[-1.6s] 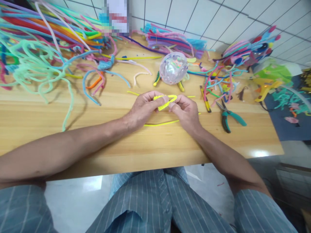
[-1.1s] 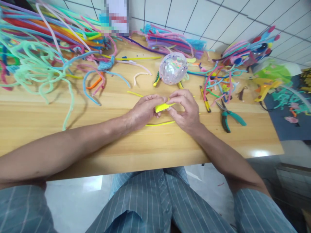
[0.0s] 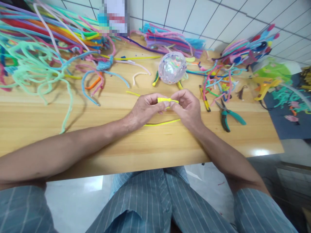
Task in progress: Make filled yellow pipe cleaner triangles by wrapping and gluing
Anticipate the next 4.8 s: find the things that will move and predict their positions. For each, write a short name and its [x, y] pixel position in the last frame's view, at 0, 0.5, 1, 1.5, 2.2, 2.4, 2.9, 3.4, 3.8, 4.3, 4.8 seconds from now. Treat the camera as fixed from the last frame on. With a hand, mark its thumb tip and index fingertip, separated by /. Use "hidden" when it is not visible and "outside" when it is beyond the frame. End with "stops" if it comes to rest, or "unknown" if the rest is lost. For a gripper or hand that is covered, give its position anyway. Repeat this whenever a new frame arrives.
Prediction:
yellow pipe cleaner triangle: [166, 101] [166, 101] [166, 101] [165, 102] [165, 102] [164, 99] [158, 91] stops
teal-handled needle-nose pliers: [225, 113] [225, 113] [225, 113] [225, 113] [230, 115] [241, 110] [189, 95] [186, 99] [185, 101] stops
left hand: [176, 103]/[168, 105] [174, 103]/[169, 106] [173, 104]/[168, 106] [172, 103]/[166, 104] [173, 104]/[166, 105] [171, 100]/[165, 102] [163, 90]/[161, 92] [164, 92]/[162, 93] stops
right hand: [167, 103]/[172, 101] [167, 103]/[172, 101] [168, 103]/[171, 102] [182, 101]/[184, 93] [228, 121]/[234, 113] [233, 119]/[236, 106] [187, 104]/[184, 97] [194, 99]/[182, 110] [192, 101]/[181, 112] stops

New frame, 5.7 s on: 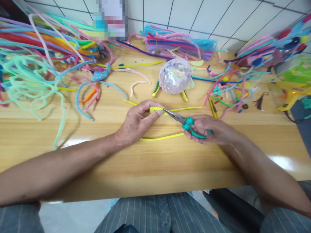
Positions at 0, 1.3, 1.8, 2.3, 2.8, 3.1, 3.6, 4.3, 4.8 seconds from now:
teal-handled needle-nose pliers: [188, 123] [197, 120] [194, 120] [193, 120] [193, 121] [193, 120] [199, 117] [291, 112] [269, 119]
left hand: [164, 112]/[163, 111] [167, 115]/[164, 113] [167, 116]/[163, 114] [168, 117]/[163, 115] [168, 117]/[163, 115] [168, 117]/[163, 115] [168, 116]/[165, 112] stops
right hand: [192, 125]/[184, 130] [196, 125]/[190, 120] [193, 126]/[187, 120] [192, 127]/[187, 121] [192, 126]/[188, 122] [192, 127]/[187, 121] [197, 123]/[191, 116] [270, 115]/[269, 112] [261, 118]/[273, 114]

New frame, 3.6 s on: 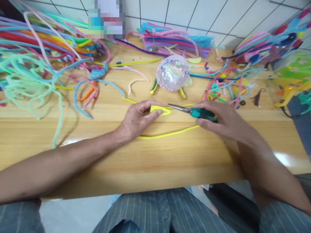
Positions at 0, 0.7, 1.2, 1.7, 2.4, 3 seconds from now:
teal-handled needle-nose pliers: [195, 113] [272, 105] [256, 112] stops
left hand: [165, 112]/[163, 110] [163, 112]/[158, 109] [163, 112]/[160, 109] [164, 110]/[160, 106] [165, 110]/[162, 108] [169, 117]/[164, 114]
right hand: [194, 120]/[189, 113] [266, 111]/[265, 108] [257, 114]/[269, 110] unknown

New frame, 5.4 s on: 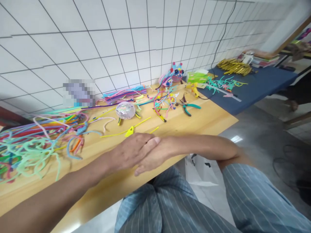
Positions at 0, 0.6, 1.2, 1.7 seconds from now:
yellow pipe cleaner triangle: [130, 132] [130, 132] [131, 133] [116, 125]
long yellow pipe cleaner: [124, 133] [124, 133] [127, 128] [129, 124]
left hand: [159, 139]/[154, 149] [110, 143]/[109, 148] [130, 138]/[129, 135] [120, 129]/[119, 131]

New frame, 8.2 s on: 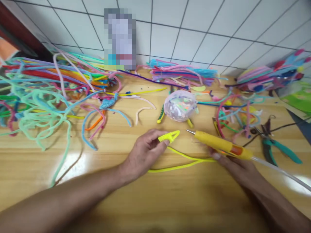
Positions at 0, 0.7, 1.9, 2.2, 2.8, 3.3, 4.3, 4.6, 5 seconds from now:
yellow hot glue gun: [221, 145] [213, 156] [208, 156] [206, 155] stops
right hand: [212, 153]/[207, 148] [206, 162]/[198, 149] [204, 162]/[199, 153] [204, 161]/[199, 153] [203, 160]/[199, 154] [204, 159]/[201, 154] stops

